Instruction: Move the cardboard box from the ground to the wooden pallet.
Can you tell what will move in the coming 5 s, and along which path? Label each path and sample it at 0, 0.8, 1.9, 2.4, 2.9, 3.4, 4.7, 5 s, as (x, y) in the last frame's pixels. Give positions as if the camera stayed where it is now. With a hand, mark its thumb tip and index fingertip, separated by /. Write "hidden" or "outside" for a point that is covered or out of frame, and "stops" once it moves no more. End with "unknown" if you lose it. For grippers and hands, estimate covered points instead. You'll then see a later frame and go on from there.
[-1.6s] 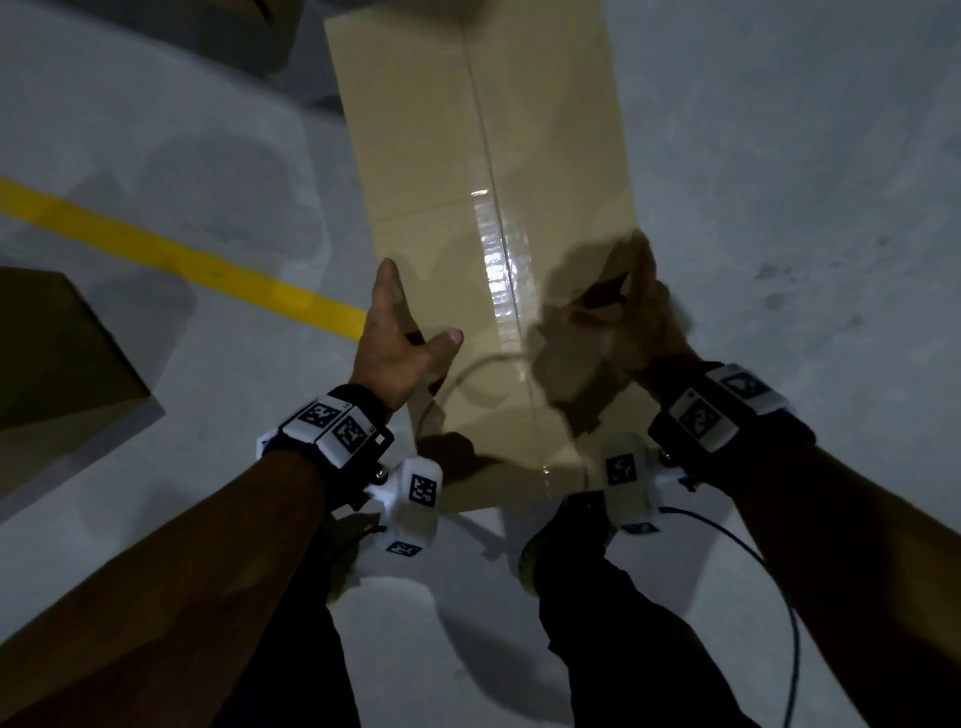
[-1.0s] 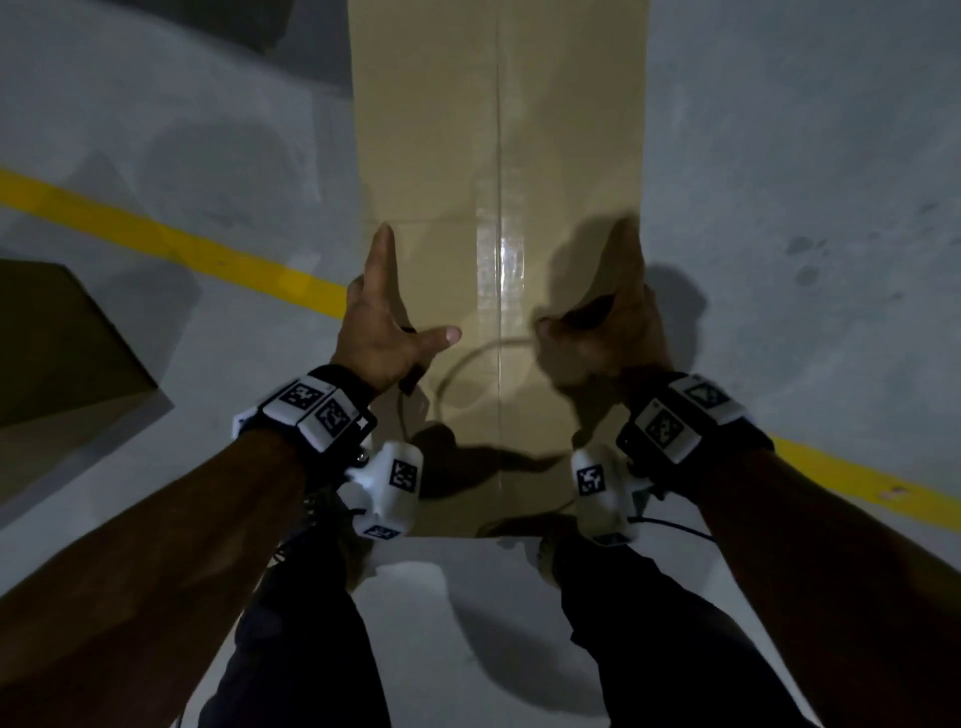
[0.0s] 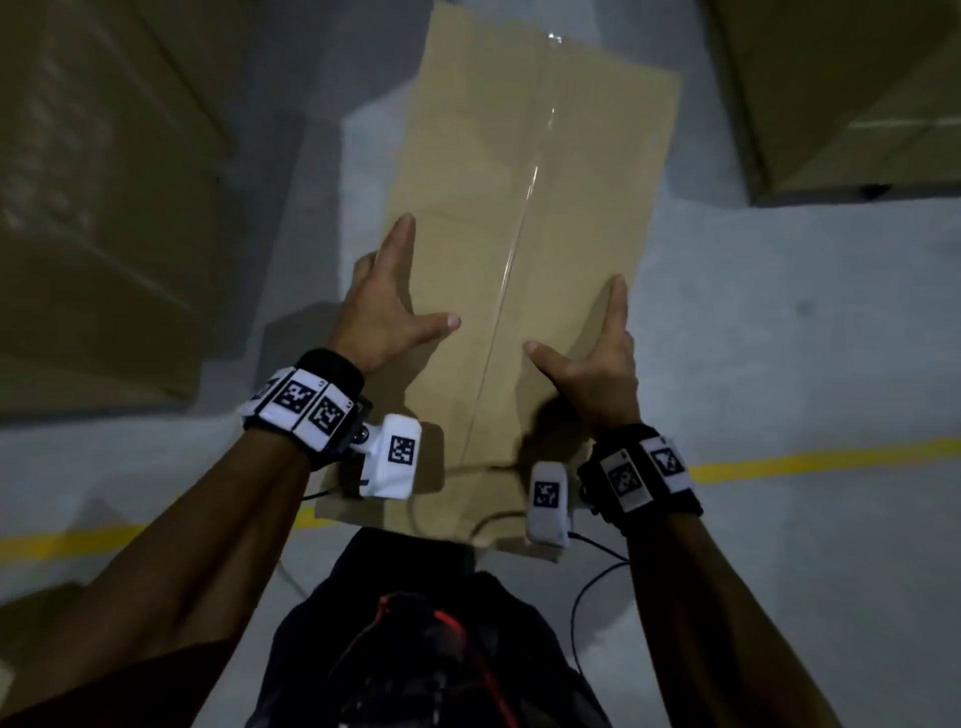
long taped cardboard box: (510, 278) outside outside outside outside outside outside outside
left hand: (464, 309)/(409, 205) outside outside outside outside outside outside outside
right hand: (541, 333)/(634, 273) outside outside outside outside outside outside outside

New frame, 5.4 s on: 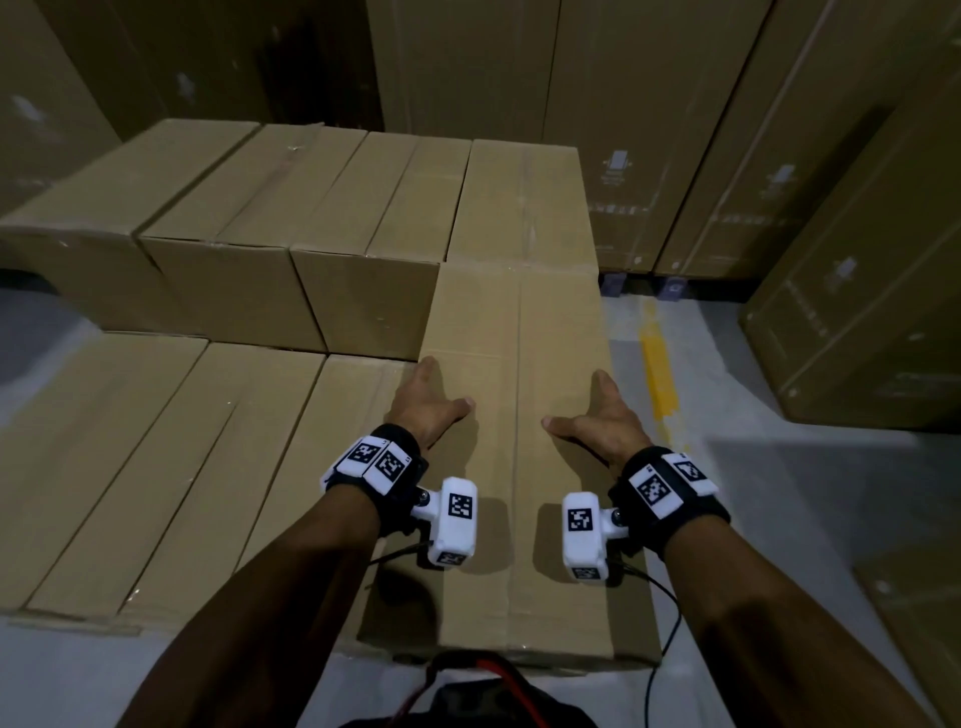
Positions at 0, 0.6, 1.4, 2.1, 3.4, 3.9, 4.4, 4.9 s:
long taped cardboard box: (517, 425) (515, 441) (488, 509) (509, 503) (503, 610) (505, 604) (504, 601) (506, 596)
left hand: (469, 399)/(425, 359) (460, 424)/(426, 382) (405, 647)/(397, 568) (389, 718)/(354, 656) (412, 650)/(399, 647) (413, 659)/(399, 639) (412, 657)/(398, 632) (412, 651)/(398, 628)
right hand: (546, 419)/(605, 371) (550, 426)/(606, 386) (581, 649)/(634, 590) (555, 693)/(612, 654) (567, 663)/(584, 647) (566, 657)/(585, 634) (577, 662)/(588, 628) (584, 665)/(591, 622)

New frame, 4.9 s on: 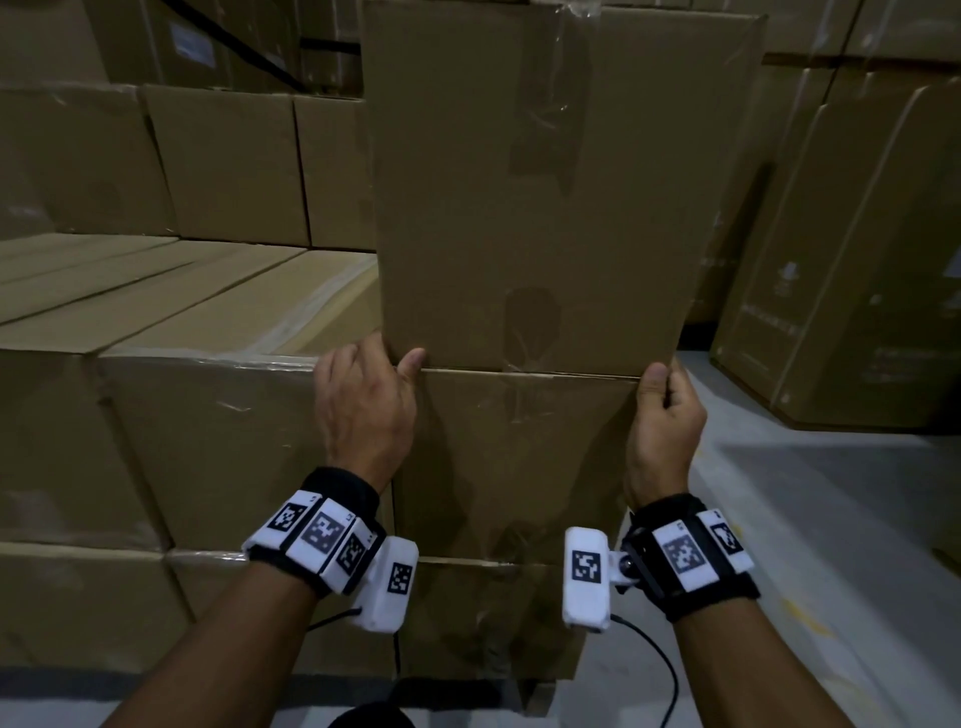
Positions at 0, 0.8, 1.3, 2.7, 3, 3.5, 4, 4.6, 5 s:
long taped cardboard box: (548, 192) (551, 198) (550, 205) outside (544, 68) (531, 155) (528, 162) stops
left hand: (416, 349)/(391, 360) (417, 349)/(389, 362) (416, 360)/(389, 370) outside (471, 5)/(434, 35) (489, 83)/(442, 136) (478, 98)/(429, 130) (479, 107)/(430, 132) (475, 100)/(426, 113)
right hand: (661, 361)/(655, 345) (662, 363)/(651, 346) (663, 374)/(658, 356) outside (630, 33)/(647, 56) (581, 115)/(624, 133) (572, 118)/(618, 135) (575, 122)/(621, 134) (577, 107)/(619, 127)

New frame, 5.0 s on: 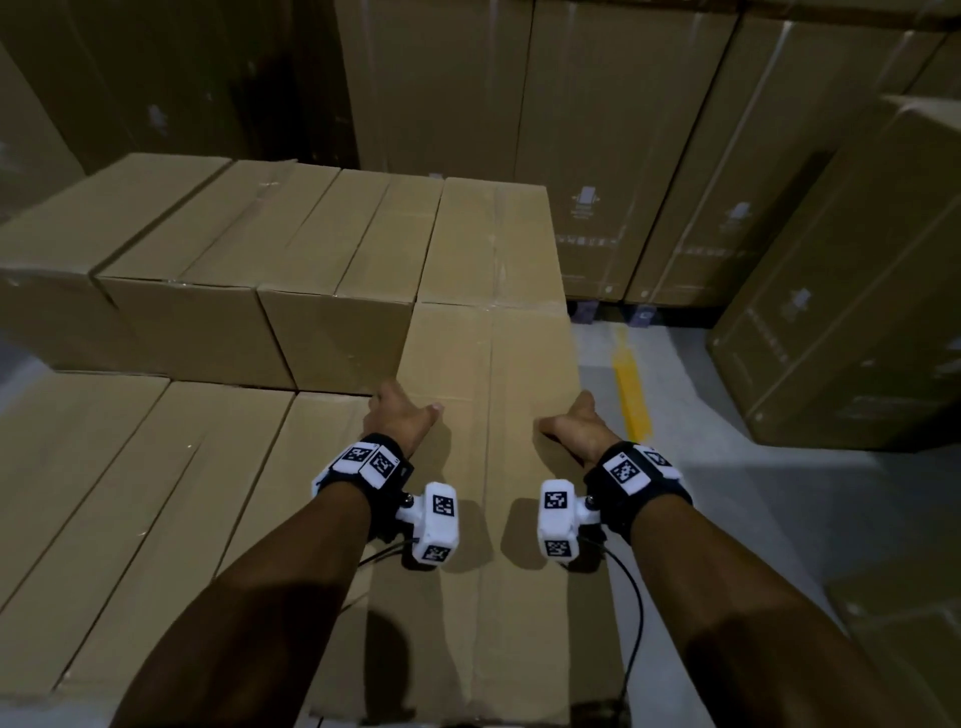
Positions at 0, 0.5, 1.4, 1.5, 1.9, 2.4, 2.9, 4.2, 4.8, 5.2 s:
long taped cardboard box: (486, 458) (461, 491) stops
left hand: (437, 405)/(392, 388) (543, 450)/(517, 415) (736, 567)/(699, 524) (702, 525)/(671, 488) (638, 450)/(616, 433) (647, 484)/(614, 484) (621, 576)/(607, 619) (555, 633)/outside (552, 636)/outside (550, 641)/outside
right hand: (539, 418)/(587, 396) (650, 480)/(652, 453) (781, 527)/(759, 486) (748, 484)/(730, 451) (659, 400)/(643, 383) (607, 401)/(587, 394) (560, 415)/(547, 397) (528, 423)/(528, 395) stops

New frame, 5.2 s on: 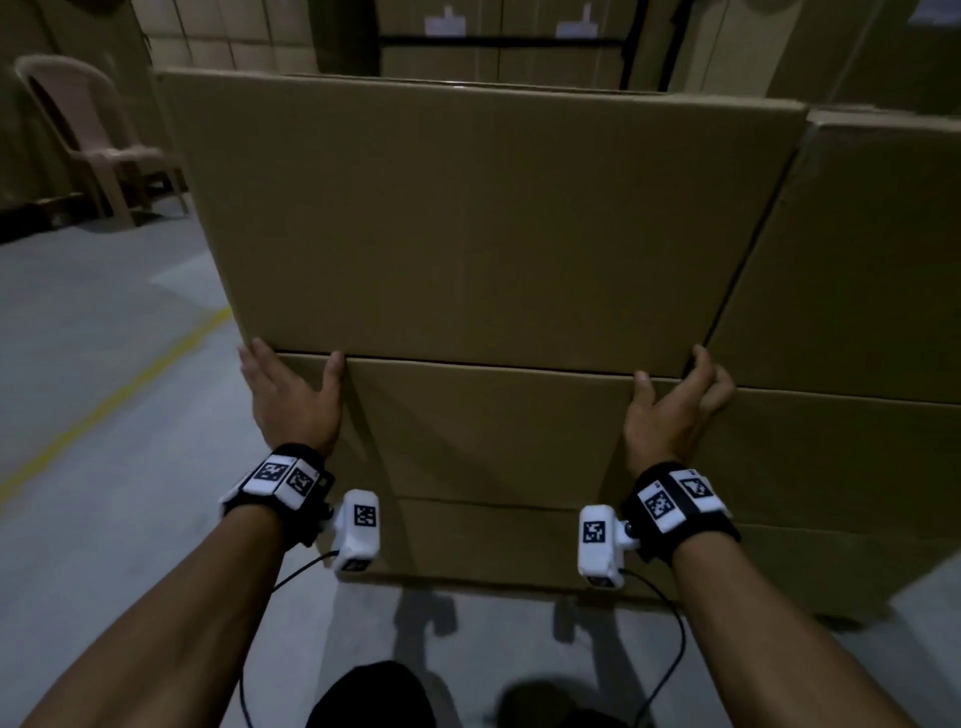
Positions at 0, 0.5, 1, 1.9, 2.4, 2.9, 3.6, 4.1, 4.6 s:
left hand: (331, 352)/(248, 342) (325, 373)/(286, 372) outside unknown
right hand: (644, 374)/(698, 351) (619, 394)/(627, 371) (129, 368)/(188, 358) outside unknown

